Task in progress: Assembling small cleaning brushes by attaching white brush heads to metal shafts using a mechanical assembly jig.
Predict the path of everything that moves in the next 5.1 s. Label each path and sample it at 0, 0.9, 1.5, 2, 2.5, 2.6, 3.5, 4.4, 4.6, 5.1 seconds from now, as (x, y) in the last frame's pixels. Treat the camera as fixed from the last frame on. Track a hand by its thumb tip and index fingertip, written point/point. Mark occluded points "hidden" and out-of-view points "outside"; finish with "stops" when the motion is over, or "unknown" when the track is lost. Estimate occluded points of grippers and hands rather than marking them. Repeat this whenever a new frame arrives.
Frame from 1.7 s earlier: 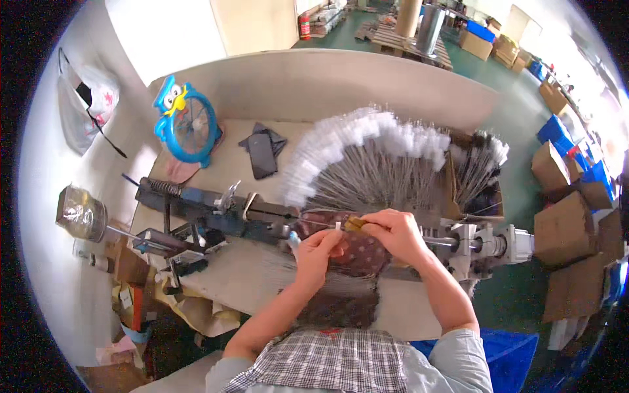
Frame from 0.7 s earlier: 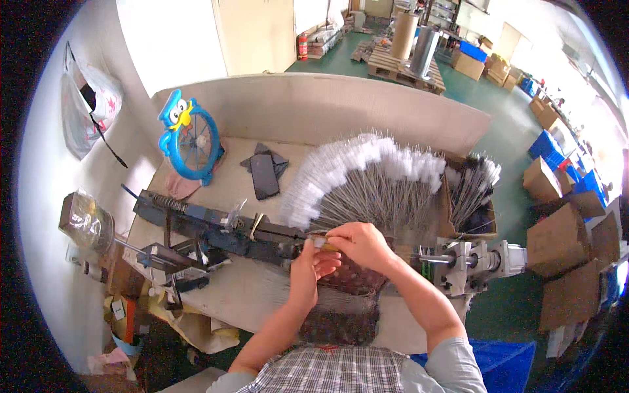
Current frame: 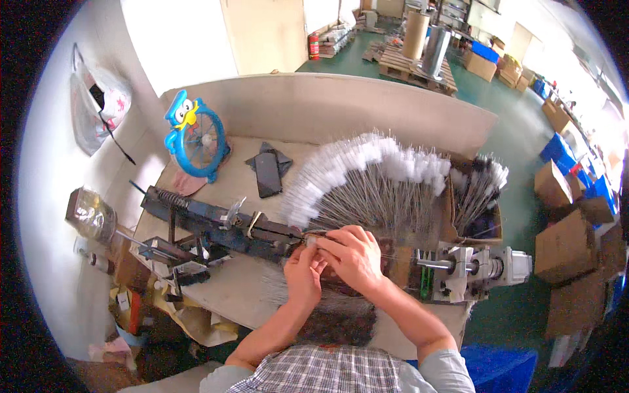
yellow brass bristle clip: (314, 243) (321, 241) (323, 243) (320, 249) stops
white jig lever handle: (293, 254) (293, 254) (293, 254) (293, 254) (293, 254) (293, 254) (309, 267) (273, 259) stops
wire-stem brush with white bristles: (313, 241) (313, 241) (313, 241) (313, 241) (313, 241) (313, 241) (313, 241) (335, 247) (322, 226) hidden
wire-stem brush with white bristles: hidden hidden hidden hidden hidden hidden (355, 292) (374, 210) (361, 238) (381, 255)
white bristle tuft: (312, 241) (312, 242) (316, 242) (327, 244) (327, 244) (327, 244) (327, 244) (333, 247) hidden hidden
left hand: (310, 245)/(314, 245) (319, 246)/(319, 246) (312, 246)/(318, 243) (286, 246)/(315, 242) (197, 281)/(207, 282) (167, 284)/(177, 288) (300, 250)/(317, 260) (370, 254)/(371, 253) (354, 238)/(353, 237) (302, 275)/(305, 278)
right hand: (326, 252)/(323, 241) (335, 253)/(331, 239) (329, 253)/(332, 232) (341, 258)/(344, 238) (363, 301)/(365, 298) (367, 300)/(366, 297) (394, 302)/(390, 295) (414, 243)/(415, 239) (410, 260)/(412, 256) (313, 247)/(314, 244)

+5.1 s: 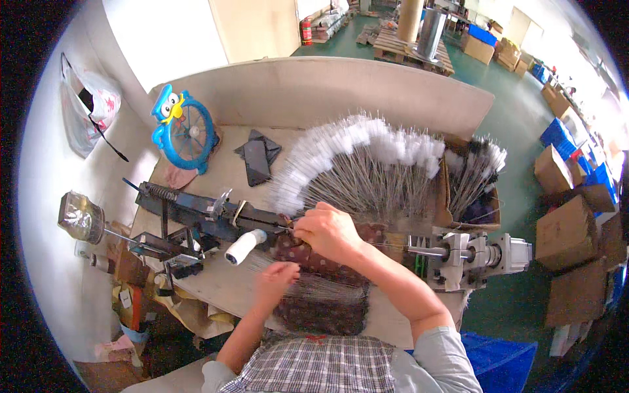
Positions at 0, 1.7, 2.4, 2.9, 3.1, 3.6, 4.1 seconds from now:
yellow brass bristle clip: (311, 240) (311, 240) (326, 260) (355, 241) (361, 245) (309, 220) (314, 231)
wire-stem brush with white bristles: (369, 243) (300, 230) stops
white bristle tuft: hidden hidden (221, 257) (334, 237) (346, 240) (308, 229) (307, 230)
left hand: (291, 265)/(295, 267) (205, 258)/(214, 261) (221, 264)/(223, 263) (332, 242)/(337, 243) (343, 247)/(348, 246) (305, 234)/(313, 238) (286, 232)/(306, 233)
right hand: (299, 235)/(301, 232) (308, 310)/(319, 308) (333, 267)/(334, 256) (366, 243)/(364, 233) (369, 246)/(365, 235) (322, 222)/(323, 215) (310, 236)/(315, 223)

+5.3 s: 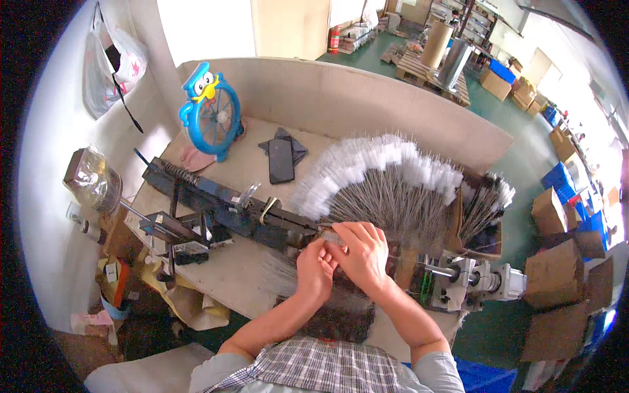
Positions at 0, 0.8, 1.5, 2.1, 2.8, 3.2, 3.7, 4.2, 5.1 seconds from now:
white jig lever handle: (315, 261) (315, 261) (315, 261) (315, 261) (315, 261) (292, 246) (290, 248) (290, 248) (313, 258)
wire-stem brush with white bristles: (332, 237) (332, 237) (332, 237) (332, 237) (332, 237) (369, 240) (358, 300) (369, 254) hidden
wire-stem brush with white bristles: hidden hidden hidden hidden (361, 282) (360, 270) (357, 254) (358, 252) (384, 253)
white bristle tuft: (331, 237) (332, 235) (343, 239) (343, 239) (343, 239) (351, 233) hidden hidden hidden
left hand: (319, 240)/(328, 240) (332, 241)/(328, 245) (300, 236)/(330, 235) (195, 264)/(202, 267) (246, 266)/(255, 267) (282, 224)/(299, 238) (358, 277)/(372, 282) (384, 252)/(392, 253) (320, 260)/(306, 262)
right hand: (335, 244)/(337, 230) (344, 246)/(345, 233) (356, 256)/(356, 250) (332, 282)/(333, 278) (405, 294)/(401, 286) (404, 263)/(400, 258) (421, 246)/(419, 242) (408, 267)/(407, 262) (324, 231)/(325, 227)

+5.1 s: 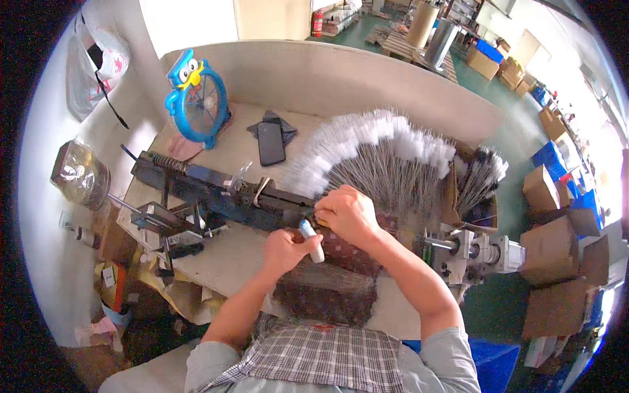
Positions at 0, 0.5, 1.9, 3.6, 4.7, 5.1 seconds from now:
yellow brass bristle clip: (322, 222) (323, 223) (313, 238) (328, 219) stops
wire-stem brush with white bristles: (385, 230) (332, 217) stops
white bristle tuft: hidden hidden (215, 237) (327, 215) stops
left hand: (318, 243)/(304, 247) (319, 245)/(312, 244) (212, 240)/(214, 242) (309, 213)/(328, 219) (327, 222)/(332, 218) (327, 222)/(329, 218)
right hand: (321, 213)/(321, 209) (337, 239)/(330, 229) (323, 239)/(322, 229) (332, 222)/(334, 213) (341, 230)/(343, 209) (346, 233)/(345, 218)

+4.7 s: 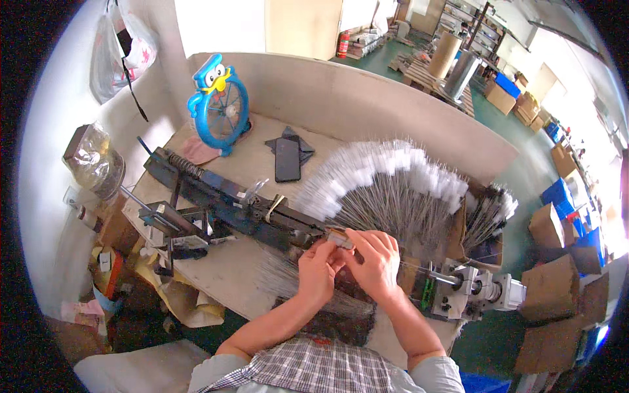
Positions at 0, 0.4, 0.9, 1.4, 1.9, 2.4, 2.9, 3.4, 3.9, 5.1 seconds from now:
white jig lever handle: (317, 264) (317, 264) (317, 264) (317, 264) (317, 264) (317, 264) (319, 265) (281, 243) (281, 243) (320, 262)
wire-stem brush with white bristles: (340, 239) (340, 239) (340, 239) (340, 239) (340, 239) (340, 239) (340, 239) (340, 239) (348, 258) hidden
wire-stem brush with white bristles: hidden hidden hidden hidden hidden (347, 290) (349, 290) (381, 279) (384, 224) (392, 258)
white bristle tuft: (338, 239) (337, 238) (339, 238) (348, 241) (348, 241) (348, 241) (348, 241) (348, 241) (338, 258) hidden
left hand: (333, 243)/(338, 239) (333, 243)/(336, 239) (323, 240)/(333, 238) (301, 236)/(335, 238) (222, 259)/(228, 258) (157, 258)/(165, 262) (322, 264)/(319, 260) (310, 291)/(321, 312) (403, 261)/(404, 255) (316, 261)/(308, 267)
right hand: (346, 252)/(350, 232) (350, 256)/(352, 241) (347, 250)/(355, 230) (367, 258)/(368, 254) (363, 306)/(362, 300) (382, 299)/(380, 297) (383, 302)/(383, 298) (419, 299)/(416, 290) (433, 257)/(429, 248) (328, 238)/(331, 235)

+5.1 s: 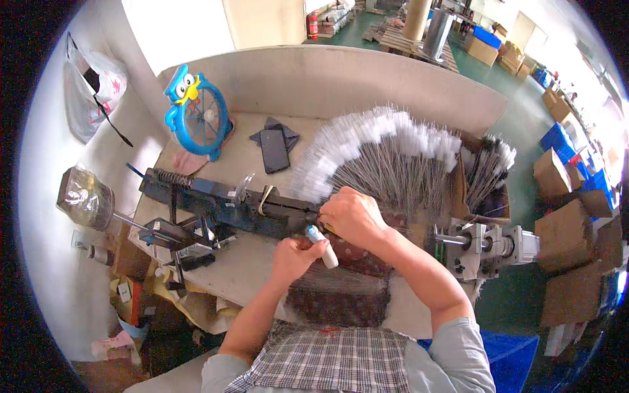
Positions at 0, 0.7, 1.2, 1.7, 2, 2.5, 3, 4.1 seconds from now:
yellow brass bristle clip: (327, 227) (333, 236) (337, 242) (358, 225) (368, 226) (344, 211) (338, 223) (335, 223)
wire-stem brush with white bristles: (395, 229) (337, 222) stops
white bristle tuft: hidden hidden hidden (273, 250) (355, 223) (329, 218) stops
left hand: (321, 246)/(314, 253) (300, 244)/(292, 241) (218, 249)/(223, 250) (274, 257)/(276, 259) (352, 230)/(355, 228) (329, 225)/(332, 228) (320, 219)/(339, 226) (327, 225)/(330, 224)
right hand: (326, 221)/(329, 217) (345, 243)/(339, 238) (347, 247)/(341, 239) (374, 227)/(371, 215) (382, 229)/(380, 218) (355, 216)/(355, 210) (345, 220)/(344, 215) (343, 232)/(340, 216)

